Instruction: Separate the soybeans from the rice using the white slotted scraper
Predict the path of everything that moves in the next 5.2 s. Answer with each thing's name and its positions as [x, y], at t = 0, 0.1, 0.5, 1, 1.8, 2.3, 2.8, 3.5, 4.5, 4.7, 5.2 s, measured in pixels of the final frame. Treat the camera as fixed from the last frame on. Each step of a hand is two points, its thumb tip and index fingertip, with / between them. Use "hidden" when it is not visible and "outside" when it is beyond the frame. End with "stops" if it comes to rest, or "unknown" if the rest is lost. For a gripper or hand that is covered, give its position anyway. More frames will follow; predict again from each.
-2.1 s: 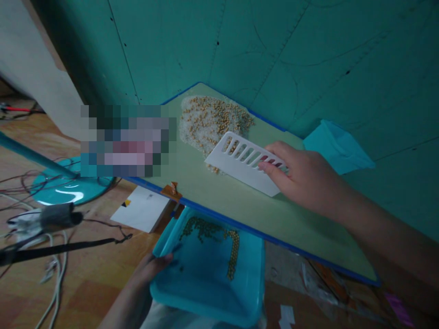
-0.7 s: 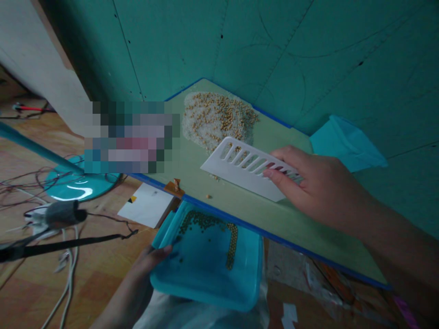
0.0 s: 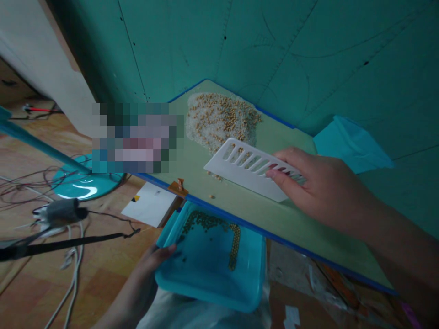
white slotted scraper: [250, 171] [249, 172] [246, 181] [254, 210] [216, 161] [285, 136] [290, 145] [292, 152] [276, 160] [274, 161] [271, 159]
teal plastic basin with beans: [213, 257] [213, 257] [211, 254] [204, 250] [204, 251] [224, 249] [236, 253] stops
left hand: [177, 242]/[184, 235] [177, 242]/[185, 236] [175, 240]/[184, 233] [169, 237]/[176, 229] [169, 236]/[176, 227] [194, 235]/[193, 223] [199, 232]/[199, 233] [195, 234]/[201, 232] [204, 233]/[208, 225] [201, 234]/[205, 228] [207, 232]/[209, 223]
right hand: [274, 172]/[268, 167] [273, 174]/[268, 169] [274, 185]/[271, 187] [286, 212]/[279, 214] [240, 172]/[224, 160] [304, 134]/[299, 128] [307, 137]/[300, 133] [308, 143]/[301, 139] [289, 148]/[282, 144] stops

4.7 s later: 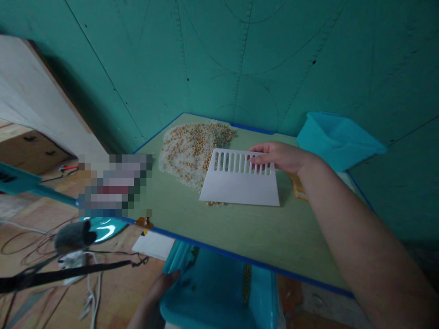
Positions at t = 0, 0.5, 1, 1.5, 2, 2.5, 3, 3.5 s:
white slotted scraper: [241, 177] [241, 175] [238, 180] [235, 184] [234, 186] [235, 184] [234, 187] [235, 201]
left hand: [176, 270]/[186, 261] [181, 267]/[191, 255] [182, 267]/[187, 251] [180, 270]/[189, 259] [181, 269]/[189, 255] [180, 268]/[190, 256] [179, 269]/[190, 261] [179, 268]/[189, 260]
right hand: [250, 164]/[246, 160] [252, 163]/[246, 157] [246, 167]/[241, 162] [244, 169]/[240, 166] [242, 171]/[239, 169] [244, 170]/[240, 166] [242, 173]/[238, 169] [246, 188]/[241, 182]

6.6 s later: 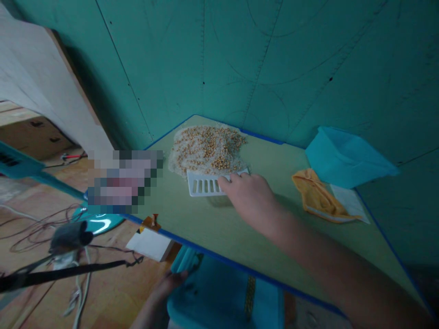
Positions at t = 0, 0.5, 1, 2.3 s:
white slotted scraper: [218, 183] [219, 168] [223, 151] [290, 163]
right hand: [232, 186]/[226, 186] [240, 167]/[234, 168] [248, 155]/[239, 148] [302, 155]/[299, 158]

